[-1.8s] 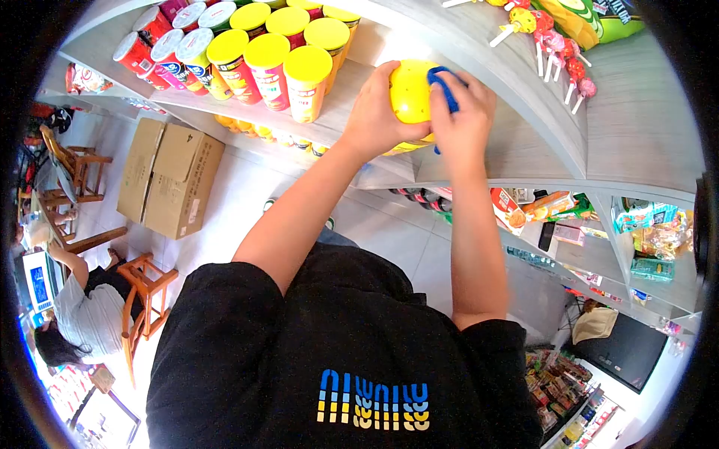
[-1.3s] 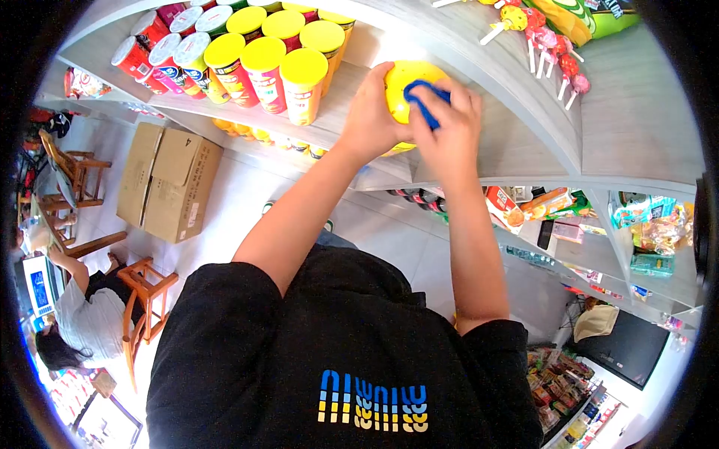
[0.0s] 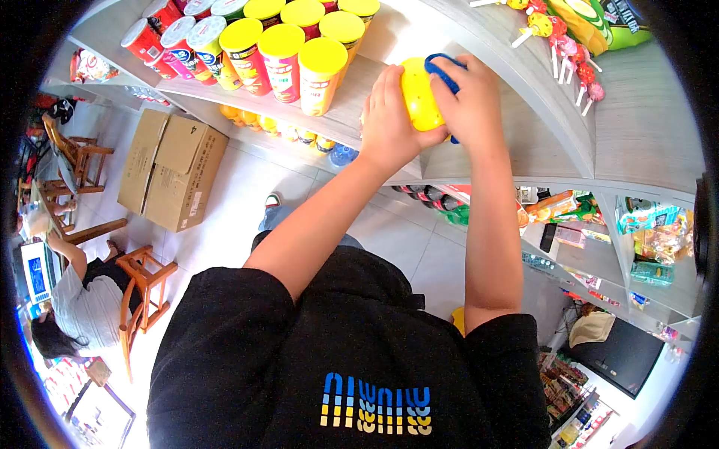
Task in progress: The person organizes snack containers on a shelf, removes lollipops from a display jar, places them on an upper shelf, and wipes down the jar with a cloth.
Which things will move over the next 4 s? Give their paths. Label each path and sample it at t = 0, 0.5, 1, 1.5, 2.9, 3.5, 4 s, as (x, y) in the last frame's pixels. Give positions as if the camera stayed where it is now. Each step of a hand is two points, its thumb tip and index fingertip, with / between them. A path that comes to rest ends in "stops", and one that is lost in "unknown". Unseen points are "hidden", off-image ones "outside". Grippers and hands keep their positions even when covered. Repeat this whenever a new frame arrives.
clear plastic lollipop jar: hidden hidden hidden (428, 139) (413, 133) (409, 134) (407, 134)
blue cloth: (445, 76) (436, 73) (460, 126) (482, 136) (484, 98) (490, 102) (418, 169)
left hand: (445, 131)/(399, 67) (443, 130)/(396, 67) (437, 128)/(399, 66) (440, 127)/(398, 65) (419, 141)/(400, 91) (433, 72)/(423, 50) (433, 72)/(422, 50)
right hand: (438, 77)/(439, 66) (429, 79)/(428, 67) (437, 129)/(445, 113) (459, 135)/(471, 116) (466, 83)/(465, 70) (463, 94)/(468, 80) (420, 145)/(432, 142)

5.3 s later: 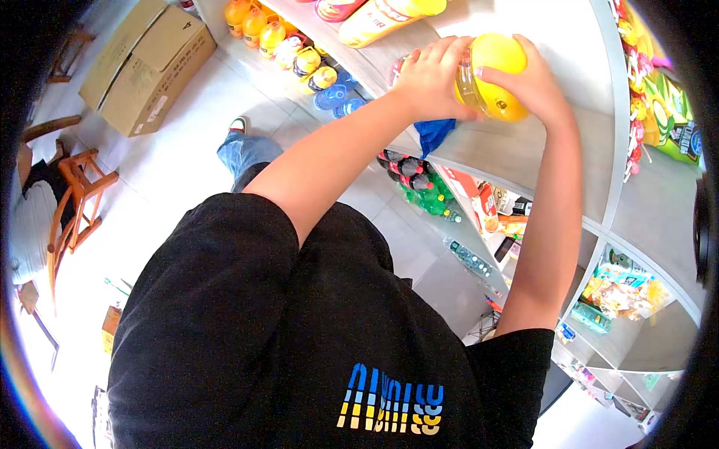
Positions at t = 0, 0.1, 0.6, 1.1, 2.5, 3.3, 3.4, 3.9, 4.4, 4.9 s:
yellow domed jar lid: (499, 76) (518, 70) (511, 79) (496, 78) (495, 81) stops
right hand: (482, 67)/(506, 39) (495, 63)/(530, 32) (491, 82)/(525, 41) (475, 84)/(509, 38) (484, 75)/(512, 42) (524, 43)/(501, 53) (520, 39)/(498, 52) (507, 44)/(492, 52) (496, 44)/(506, 59) (471, 56)/(501, 53)

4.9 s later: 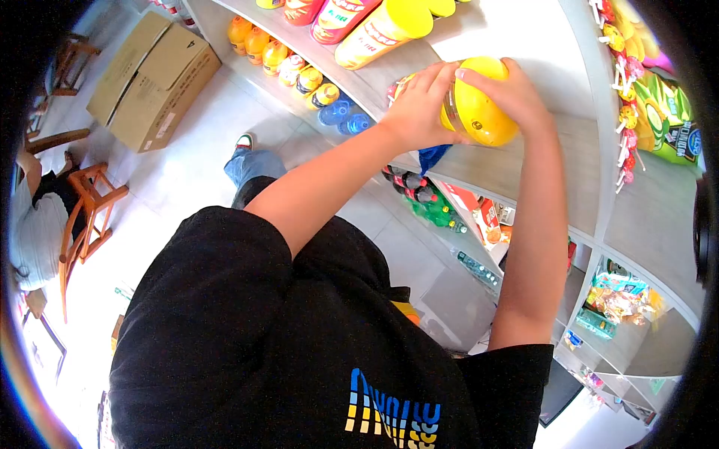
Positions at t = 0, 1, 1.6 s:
right hand: (461, 75)/(493, 68) (460, 114)/(494, 56) (462, 96)/(498, 64)

